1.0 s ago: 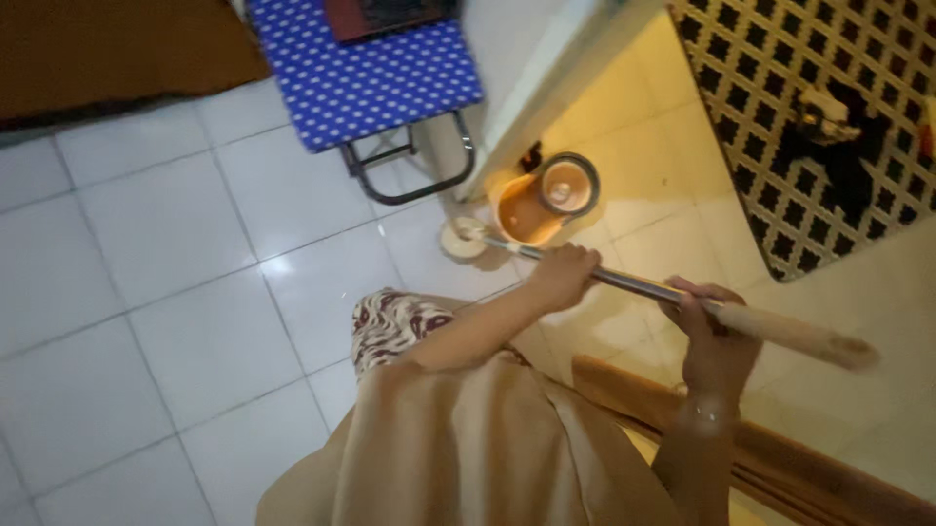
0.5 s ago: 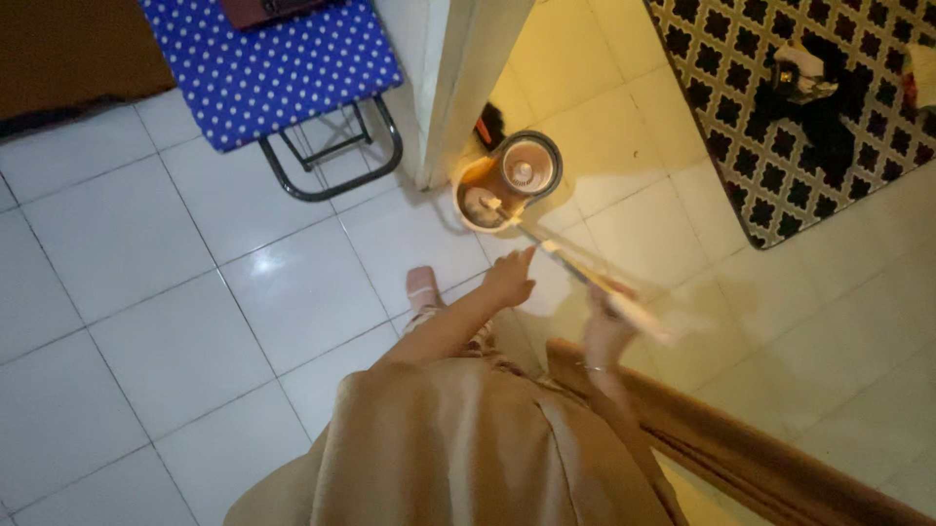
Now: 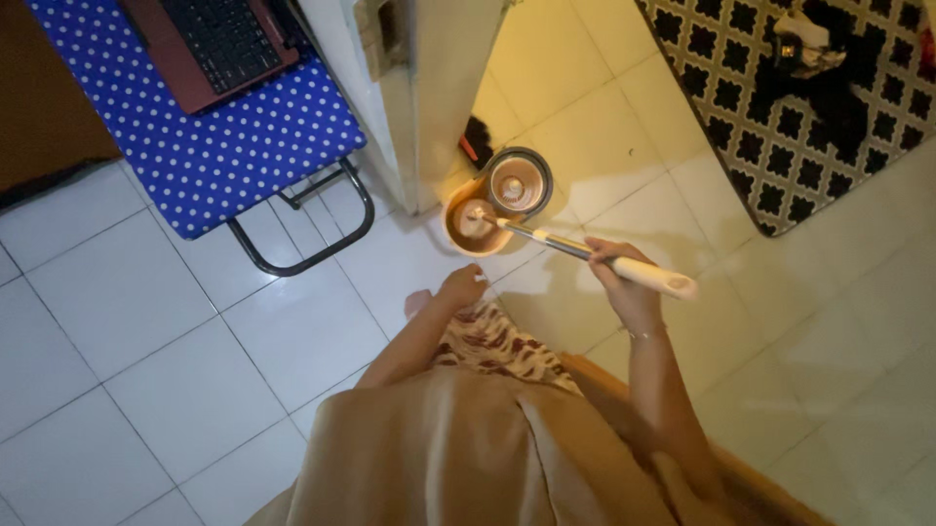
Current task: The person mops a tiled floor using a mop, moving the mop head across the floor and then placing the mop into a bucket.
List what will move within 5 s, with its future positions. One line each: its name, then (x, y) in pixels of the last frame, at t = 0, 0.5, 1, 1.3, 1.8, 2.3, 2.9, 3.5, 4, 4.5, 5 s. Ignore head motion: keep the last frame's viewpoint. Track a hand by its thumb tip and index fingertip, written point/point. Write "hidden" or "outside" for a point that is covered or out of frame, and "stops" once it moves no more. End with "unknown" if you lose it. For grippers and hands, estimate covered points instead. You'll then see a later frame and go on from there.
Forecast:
spin mop with steel handle and round white head: (563, 245) (576, 165) (608, 121) (617, 119) (610, 95) (581, 140) (538, 120) (439, 136) (526, 116) (518, 124) (495, 74)
left hand: (490, 281)/(481, 268) (467, 222)/(462, 222) (484, 200)/(477, 204) (471, 205)/(466, 207) (449, 201)/(444, 202) (434, 204)/(430, 207) (375, 165)/(377, 167) (331, 152)/(336, 154) (293, 102)/(302, 114) (293, 112)/(303, 115) (297, 108)/(279, 113)
right hand: (593, 260)/(596, 258) (584, 173)/(582, 164) (607, 113)/(604, 119) (615, 118)/(609, 98) (788, 33)/(830, 39) (652, 141)/(654, 134) (465, 123)/(457, 100) (437, 142)/(424, 123) (510, 124)/(496, 109) (481, 129)/(482, 120) (467, 93)/(475, 80)

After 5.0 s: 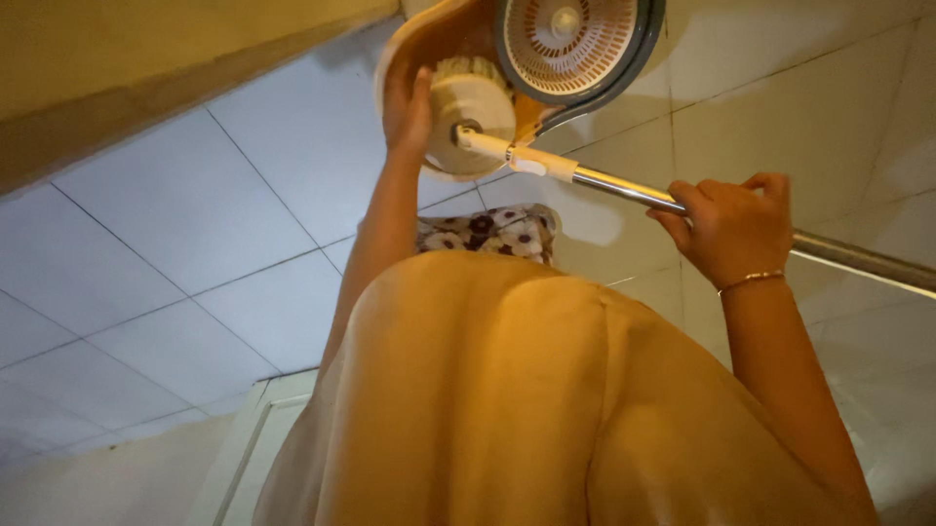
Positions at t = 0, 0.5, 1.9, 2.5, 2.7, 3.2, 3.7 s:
spin mop with steel handle and round white head: (717, 221) (692, 227) (636, 234) (614, 219) (612, 218) (627, 204) (660, 203)
left hand: (425, 72)/(407, 60) (433, 69)/(431, 71) (315, 110)/(331, 113) (262, 136)/(286, 129) (266, 158)/(289, 143) (290, 141)/(309, 145) (335, 119)/(327, 119)
right hand: (649, 216)/(677, 204) (628, 213)/(649, 212) (560, 219)/(584, 208) (545, 213)/(556, 198) (532, 214)/(558, 207) (563, 205)/(586, 194) (608, 206)/(619, 204)

